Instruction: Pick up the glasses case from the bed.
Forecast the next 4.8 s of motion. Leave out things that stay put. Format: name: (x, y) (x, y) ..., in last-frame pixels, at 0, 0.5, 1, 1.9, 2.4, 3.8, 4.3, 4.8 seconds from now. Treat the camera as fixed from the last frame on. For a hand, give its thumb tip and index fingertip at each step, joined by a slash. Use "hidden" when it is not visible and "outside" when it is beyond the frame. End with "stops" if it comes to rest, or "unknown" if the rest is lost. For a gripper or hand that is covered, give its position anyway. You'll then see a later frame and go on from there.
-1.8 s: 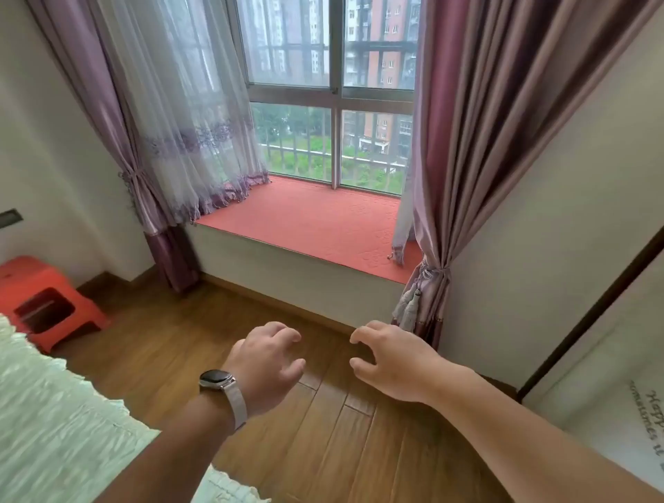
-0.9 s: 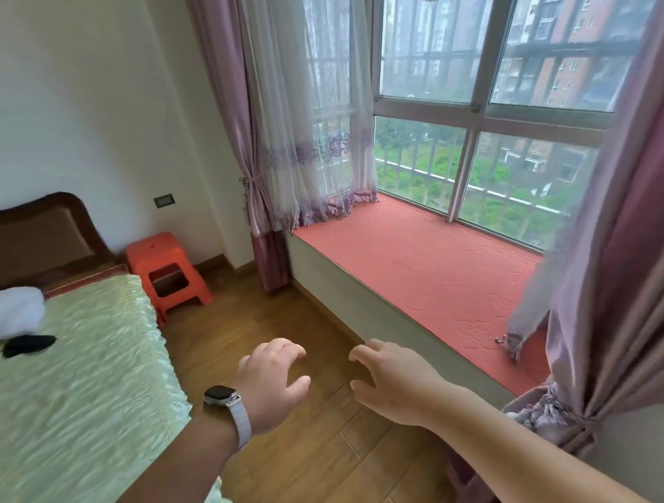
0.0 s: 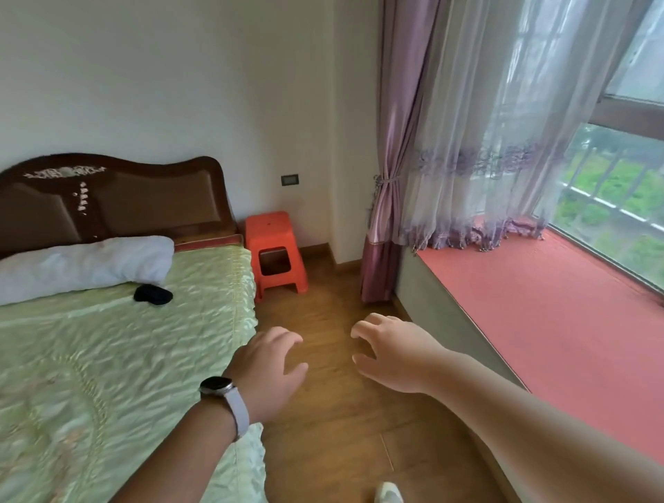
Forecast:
black and light blue eye mask (glasses case): (153, 295) (153, 295) (153, 295) (153, 295) (153, 295) (150, 295) (149, 293) (110, 254)
left hand: (306, 359)/(304, 337) (315, 262)/(308, 252) (267, 241)/(260, 235) (150, 207)/(144, 206) (134, 213)/(125, 214) (151, 299)/(148, 309) (149, 299)/(151, 299) (103, 260)/(108, 259)
right hand: (352, 350)/(350, 327) (335, 255)/(328, 241) (287, 232)/(281, 225) (169, 196)/(164, 192) (145, 200)/(144, 203) (143, 284)/(138, 284) (145, 282)/(144, 279) (115, 243)/(111, 239)

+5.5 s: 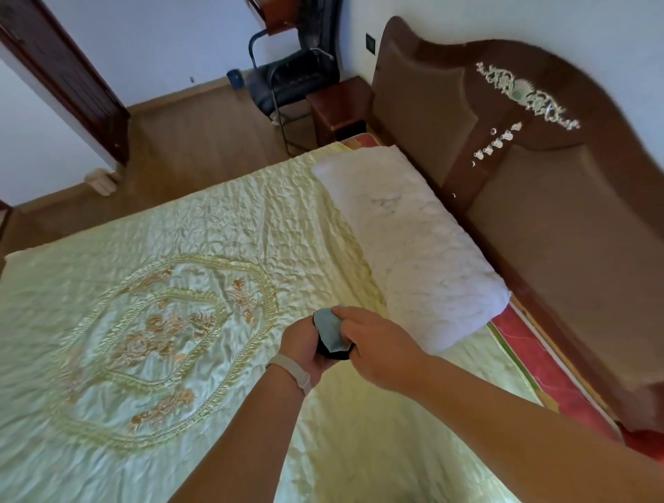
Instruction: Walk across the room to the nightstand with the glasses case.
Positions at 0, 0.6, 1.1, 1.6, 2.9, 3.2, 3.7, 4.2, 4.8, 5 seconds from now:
black and light blue eye mask (glasses case): (331, 333) (157, 455) outside outside hidden hidden hidden hidden hidden hidden
left hand: (323, 339)/(340, 336) (163, 403)/(189, 399) outside outside unknown
right hand: (357, 339)/(339, 332) (202, 450)/(179, 453) outside outside unknown

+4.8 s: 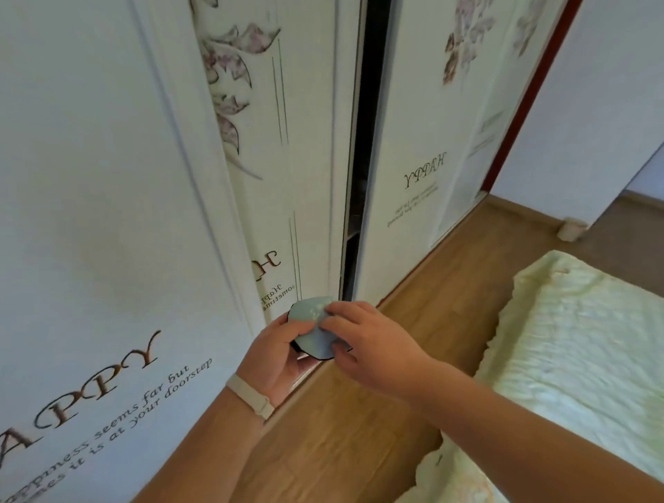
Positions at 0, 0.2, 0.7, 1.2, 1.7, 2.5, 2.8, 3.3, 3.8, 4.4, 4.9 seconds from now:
black and light blue eye mask (glasses case): (316, 328) (343, 299) (426, 225) (468, 203) (472, 162) (542, 149) (559, 144) (562, 128) (572, 111) (616, 107) (628, 103)
left hand: (314, 325)/(321, 310) (341, 296)/(348, 286) (425, 221)/(428, 218) (470, 201)/(473, 199) (472, 159)/(478, 161) (542, 148)/(546, 149) (560, 143)/(563, 143) (562, 127)/(565, 128) (573, 110)/(577, 110) (618, 104)/(620, 106) (628, 100)/(629, 103)
right hand: (337, 343)/(319, 320) (360, 314)/(346, 290) (436, 236)/(429, 216) (475, 215)/(471, 196) (476, 170)/(475, 157) (543, 154)/(544, 146) (561, 149)/(560, 140) (561, 134)/(564, 124) (571, 116)/(575, 106) (617, 112)/(619, 104) (628, 108)/(631, 99)

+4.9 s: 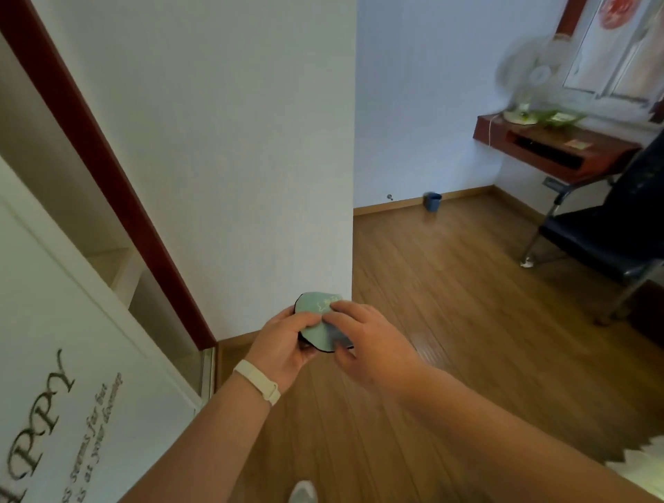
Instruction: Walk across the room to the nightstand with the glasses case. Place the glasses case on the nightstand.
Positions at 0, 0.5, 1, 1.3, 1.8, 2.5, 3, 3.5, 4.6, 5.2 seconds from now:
black and light blue eye mask (glasses case): (322, 320) (320, 227) (408, 195) (492, 180) (574, 181) (628, 156) outside outside outside outside
left hand: (319, 317)/(320, 303) (321, 227)/(329, 223) (408, 196)/(417, 192) (492, 181)/(499, 179) (573, 180)/(578, 184) (627, 155)/(638, 158) outside outside outside outside
right hand: (336, 344)/(324, 313) (328, 244)/(323, 224) (414, 214)/(412, 196) (496, 197)/(496, 180) (574, 196)/(577, 181) (627, 169)/(632, 157) outside outside outside outside

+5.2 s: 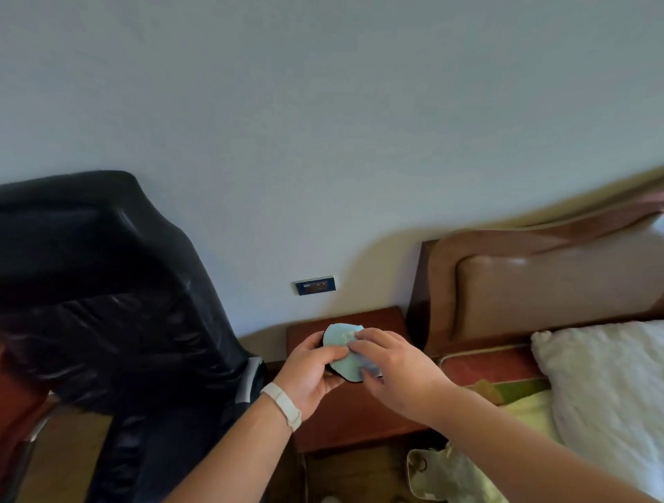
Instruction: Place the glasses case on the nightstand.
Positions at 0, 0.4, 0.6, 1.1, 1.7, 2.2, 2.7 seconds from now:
black and light blue eye mask (glasses case): (348, 352) (346, 313) (357, 307) (374, 303) (384, 316) stops
left hand: (346, 352)/(350, 336) (346, 315)/(351, 305) (355, 309)/(360, 299) (375, 307)/(378, 301) (384, 320)/(388, 314) (375, 327)/(376, 318) (378, 336)/(383, 323)
right hand: (362, 371)/(348, 344) (358, 327)/(348, 306) (367, 322)/(360, 302) (383, 316)/(379, 302) (388, 330)/(385, 317) (387, 334)/(382, 321) (390, 332)/(385, 325)

